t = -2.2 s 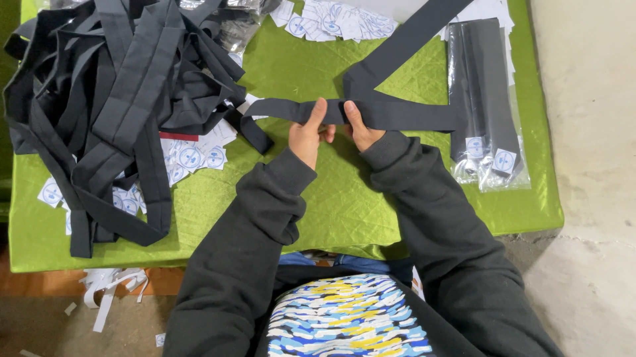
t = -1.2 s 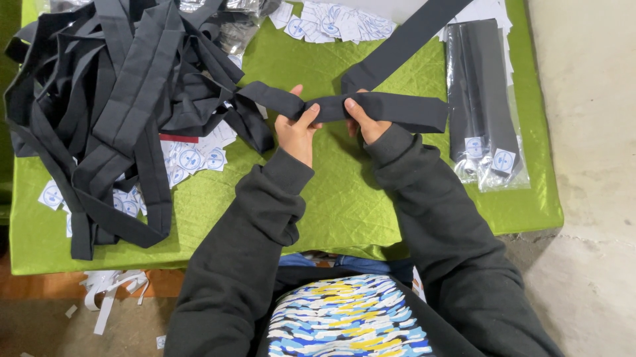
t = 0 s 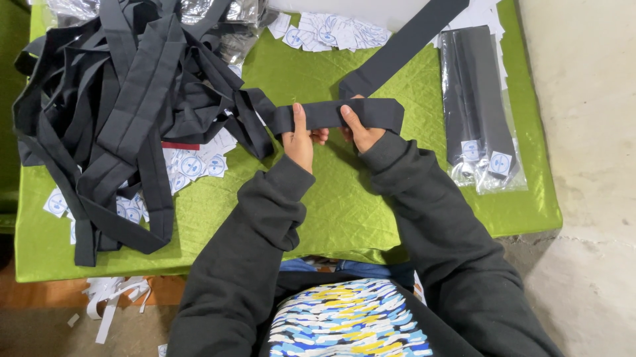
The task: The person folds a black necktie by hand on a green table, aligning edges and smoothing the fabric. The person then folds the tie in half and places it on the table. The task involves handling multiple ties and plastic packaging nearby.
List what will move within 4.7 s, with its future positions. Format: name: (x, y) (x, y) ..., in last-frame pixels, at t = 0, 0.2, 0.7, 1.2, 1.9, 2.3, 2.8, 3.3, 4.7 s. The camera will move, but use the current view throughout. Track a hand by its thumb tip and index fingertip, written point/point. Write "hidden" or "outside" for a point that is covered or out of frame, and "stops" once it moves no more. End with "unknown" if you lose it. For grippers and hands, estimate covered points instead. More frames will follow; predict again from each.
black necktie: (358, 111) (357, 111) (336, 112) (332, 117) (332, 119) (337, 120) (347, 113) (356, 104) (297, 118)
left hand: (298, 107)/(323, 123) (329, 115)/(334, 129) (305, 107)/(328, 121) (300, 108)/(338, 133) (299, 111)/(335, 130) (288, 108)/(316, 112) (327, 118)/(322, 107) (340, 123)/(340, 119) (321, 109)/(322, 112)
right hand: (342, 105)/(341, 127) (353, 105)/(338, 132) (357, 103)/(339, 114) (350, 103)/(345, 106) (362, 100)/(346, 103) (371, 99)/(350, 97) (394, 97)/(385, 72) (355, 110)/(342, 87) (360, 107)/(345, 118)

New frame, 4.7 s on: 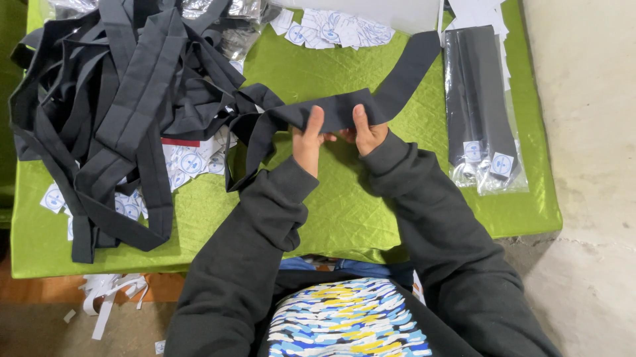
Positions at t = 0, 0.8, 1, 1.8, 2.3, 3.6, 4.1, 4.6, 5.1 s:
black necktie: (298, 115) (286, 129) (285, 126) (283, 120) (279, 113) (273, 110) (269, 111) (273, 108) (295, 104)
left hand: (323, 106)/(323, 110) (314, 105)/(334, 124) (339, 119)/(337, 126) (321, 108)/(318, 109) (350, 117)/(330, 101) (310, 105)/(314, 99) (312, 119)/(306, 118) (320, 128)/(313, 118) (317, 109)/(312, 94)
right hand: (362, 105)/(347, 116) (366, 97)/(346, 113) (353, 105)/(343, 112) (335, 105)/(336, 115) (343, 115)/(327, 90) (364, 98)/(352, 111) (364, 96)/(355, 102) (365, 87)/(359, 105) (403, 77)/(408, 52)

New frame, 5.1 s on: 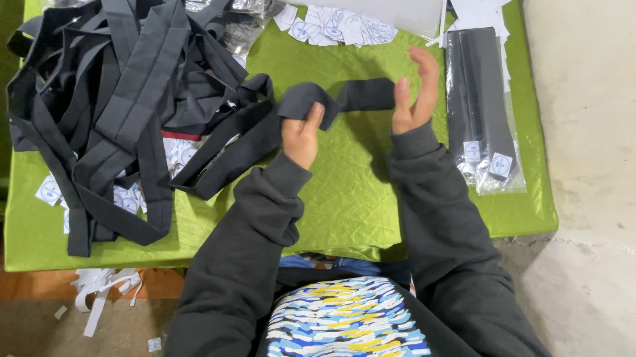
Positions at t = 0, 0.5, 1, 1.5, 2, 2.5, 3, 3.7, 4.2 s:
black necktie: (296, 102) (304, 93) (350, 99) (365, 134) (360, 126) (357, 143) (355, 148) (350, 151) (350, 148)
left hand: (318, 107)/(314, 92) (310, 103)/(298, 83) (354, 152)/(357, 116) (349, 140)/(350, 101) (368, 138)/(350, 148) (354, 130)/(348, 146) (344, 139)/(351, 122) (340, 119)/(337, 103) (337, 119)/(328, 113)
right hand: (406, 77)/(411, 53) (359, 117)/(354, 133) (349, 116)/(355, 119) (368, 90)/(358, 110) (360, 96)/(354, 120) (357, 96)/(353, 126) (364, 98)/(363, 99) (351, 117)/(361, 144) (349, 104)/(355, 132)

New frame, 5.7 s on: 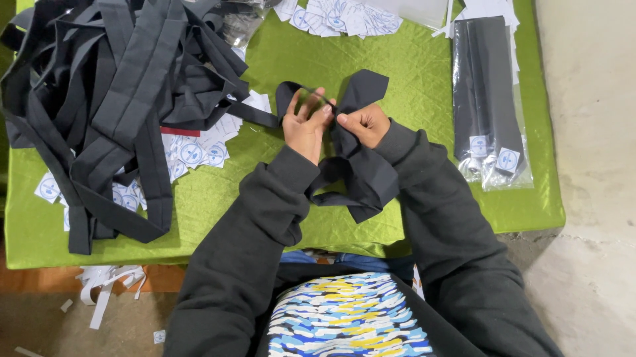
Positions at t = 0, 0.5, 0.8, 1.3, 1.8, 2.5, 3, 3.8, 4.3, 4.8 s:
black necktie: (358, 159) (357, 164) (358, 169) stops
left hand: (330, 107)/(304, 90) (320, 99)/(329, 121) (345, 125)/(328, 83) (347, 141)/(352, 101) (355, 118)/(339, 131) (355, 124)/(338, 144) (352, 127)/(346, 134) (345, 113)/(349, 118) (335, 106)/(337, 126) (335, 105)/(339, 119)
right hand: (341, 113)/(352, 135) (337, 120)/(351, 139) (339, 111)/(333, 110) (351, 105)/(351, 97) (356, 94)/(347, 96) (346, 103)/(349, 120) (352, 97)/(347, 107) (350, 100)/(350, 110) (343, 110)/(345, 117) (344, 106)/(346, 118)

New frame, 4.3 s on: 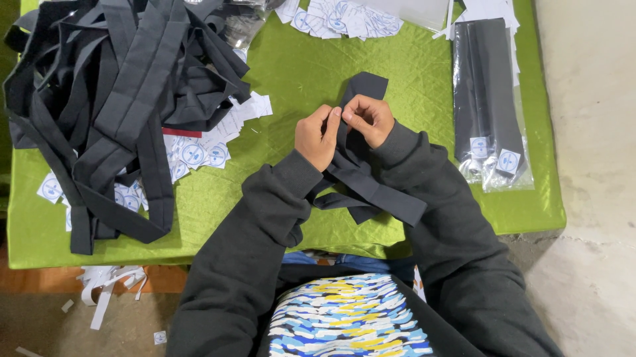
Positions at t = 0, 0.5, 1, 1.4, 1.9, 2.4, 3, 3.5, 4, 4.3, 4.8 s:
black necktie: (356, 171) (355, 171) (357, 171) (362, 177) (352, 165) (340, 169) (428, 152) (387, 135) (300, 41) (355, 102) (335, 108)
left hand: (335, 107)/(337, 127) (336, 107)/(339, 120) (342, 113)/(342, 128) (371, 149)/(358, 137) (291, 89)/(271, 74) (262, 90)/(232, 69) (280, 81)/(263, 64) outside unknown
right hand: (343, 111)/(345, 118) (345, 107)/(346, 119) (348, 101)/(347, 106) (379, 81)/(374, 93) (380, 80)/(366, 94) (356, 187)/(321, 149) (513, 9)/outside outside (370, 101)/(357, 101) (359, 95)/(342, 74) (337, 129)/(328, 107)

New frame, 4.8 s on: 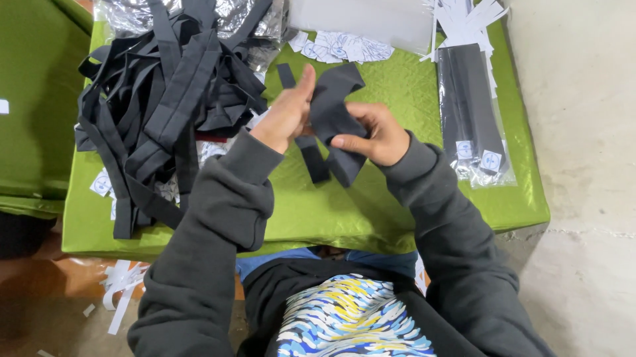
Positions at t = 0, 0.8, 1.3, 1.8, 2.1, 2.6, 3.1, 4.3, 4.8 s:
black necktie: (333, 119) (273, 101) (289, 132) (288, 163) (287, 163) (267, 175) (264, 179) (259, 183) (254, 188)
left hand: (314, 71)/(339, 96) (199, 29)/(205, 29) (108, 173)/(136, 186) (195, 191)/(170, 177) (208, 198)/(198, 190) (126, 214)/(123, 210) (114, 237)/(111, 219) (119, 249)/(114, 220) (116, 238)/(119, 229)
right hand: (335, 137)/(327, 119) (319, 159)/(319, 158) (449, 70)/(427, 55) (392, 111)/(381, 92) (392, 110)/(388, 95) (418, 119)/(413, 117) (417, 95)/(413, 86) (406, 97)/(408, 97) (357, 138)/(365, 130)

